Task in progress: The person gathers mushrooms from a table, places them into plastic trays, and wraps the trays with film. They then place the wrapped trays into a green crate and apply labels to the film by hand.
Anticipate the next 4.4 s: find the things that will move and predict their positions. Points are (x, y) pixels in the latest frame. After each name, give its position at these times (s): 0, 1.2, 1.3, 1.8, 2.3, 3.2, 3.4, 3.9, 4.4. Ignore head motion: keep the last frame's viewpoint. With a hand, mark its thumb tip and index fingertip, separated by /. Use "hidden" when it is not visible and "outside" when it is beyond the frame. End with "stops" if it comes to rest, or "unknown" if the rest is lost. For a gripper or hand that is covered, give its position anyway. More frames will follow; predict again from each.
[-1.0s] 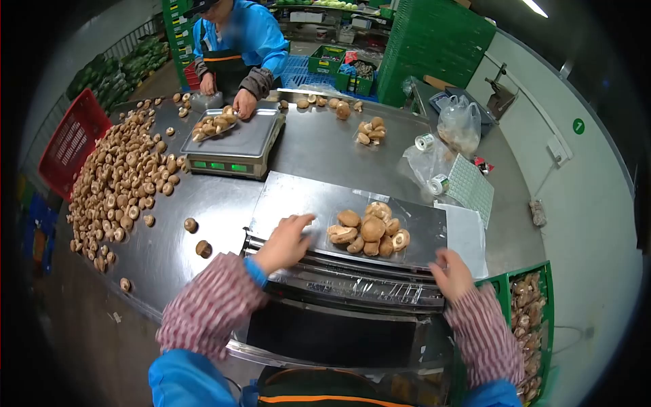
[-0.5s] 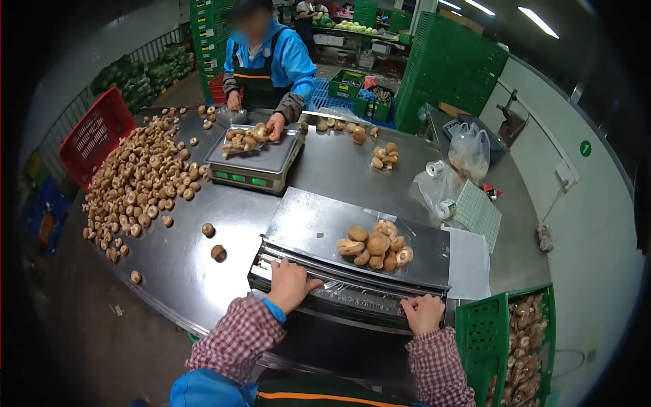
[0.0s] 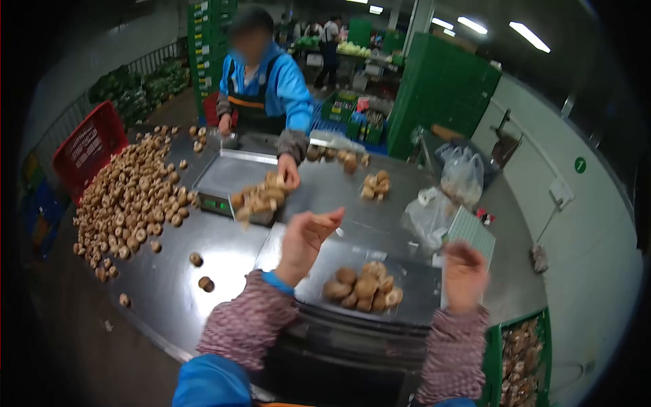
clear tray of mushrooms: (363, 289) (324, 379) (324, 379) (309, 406) (516, 372) hidden hidden hidden hidden
clear tray of mushrooms: (258, 198) (258, 198) (258, 198) (258, 198) (258, 198) (363, 286) (361, 289) (350, 285) (350, 285)
clear plastic wrapping film: (387, 254) (349, 329) (349, 329) (349, 329) (349, 329) (349, 329) (349, 329) (349, 334) (371, 257)
left hand: (316, 225)/(332, 231) (274, 352)/(277, 360) (274, 347)/(276, 355) (309, 405)/outside (387, 330)/(398, 304) (355, 301)/(367, 272) (353, 307)/(361, 270) (284, 327)/(275, 333) (334, 235)/(339, 229)
right hand: (464, 265)/(455, 263) (376, 387)/(371, 392) (379, 387)/(374, 390) (374, 402)/(359, 394) (540, 374)/(527, 354) (498, 331)/(511, 317) (406, 328)/(414, 319) (400, 354)/(404, 363) (398, 240)/(393, 237)

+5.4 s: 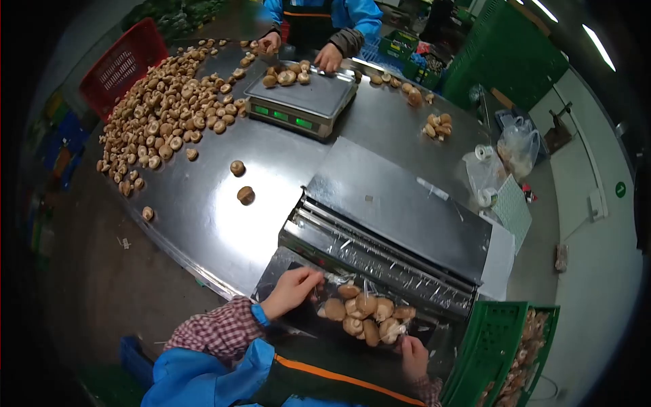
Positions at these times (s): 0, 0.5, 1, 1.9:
clear tray of mushrooms: (366, 314) (329, 358) (455, 401) hidden
left hand: (320, 275)/(321, 281) (297, 340)/(304, 344) (468, 392)/(481, 381) (411, 290)/(418, 288)
right hand: (409, 335)/(404, 337) (351, 365)/(349, 361) (490, 401)/(488, 387) (520, 359)/(535, 358)

